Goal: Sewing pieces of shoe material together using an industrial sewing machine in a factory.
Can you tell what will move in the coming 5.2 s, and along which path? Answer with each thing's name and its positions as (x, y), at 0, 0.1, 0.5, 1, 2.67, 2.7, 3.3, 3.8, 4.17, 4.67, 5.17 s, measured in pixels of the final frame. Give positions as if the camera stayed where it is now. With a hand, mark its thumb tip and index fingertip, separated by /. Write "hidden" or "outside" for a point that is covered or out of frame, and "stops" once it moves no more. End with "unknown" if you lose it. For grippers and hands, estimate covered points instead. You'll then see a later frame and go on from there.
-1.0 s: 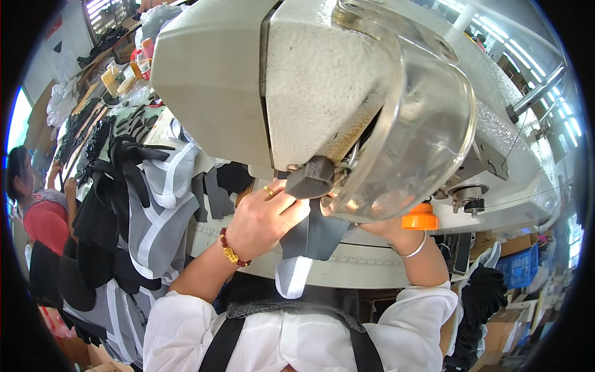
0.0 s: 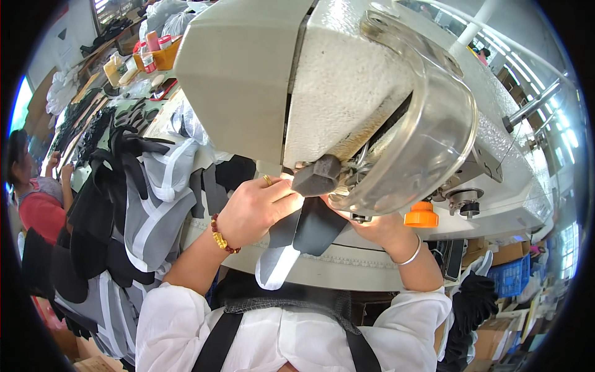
gray and black shoe upper with white trim: (299, 232) (298, 231) (297, 226) (305, 199) (295, 218) (295, 218) (294, 219) (299, 219) (309, 212) stops
left hand: (285, 204)/(295, 197) (284, 204)/(294, 197) (286, 204)/(297, 191) (340, 208)/(347, 203) (287, 209)/(293, 197) (287, 208)/(293, 198) (285, 210)/(292, 203) (286, 216)/(291, 208) (285, 220)/(292, 211) (287, 220)/(287, 219) (288, 214)/(290, 213)
right hand: (340, 212)/(330, 199) (339, 207)/(329, 194) (340, 201)/(320, 192) (345, 220)/(337, 192) (308, 240)/(310, 234) (310, 241)/(312, 233) (309, 242)/(308, 234) (312, 241)/(309, 235) (340, 203)/(324, 182) (350, 203)/(338, 196) (348, 203)/(338, 198)

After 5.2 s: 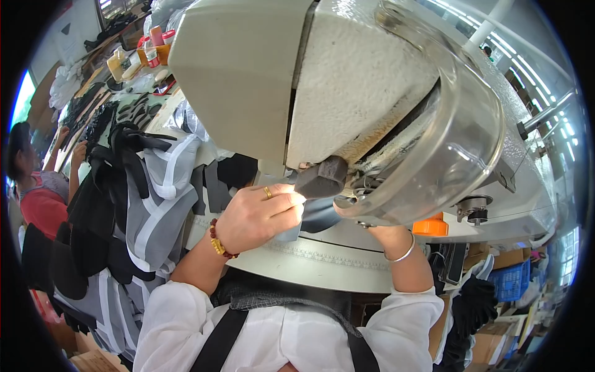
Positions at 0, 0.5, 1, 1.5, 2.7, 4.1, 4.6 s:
gray and black shoe upper with white trim: (311, 215) (304, 212) (305, 206) (313, 200) (277, 174) hidden hidden
left hand: (291, 214)/(293, 213) (287, 208)/(292, 200) (282, 202)/(290, 196) (284, 200)/(293, 197) (293, 210)/(299, 203) (287, 201)/(292, 197) (289, 185)/(295, 184)
right hand: (352, 204)/(342, 198) (368, 196)/(358, 191) (373, 201)/(363, 198) (348, 185)/(334, 181) (319, 212)/(313, 205) (354, 188)/(360, 174) (353, 192)/(359, 177)

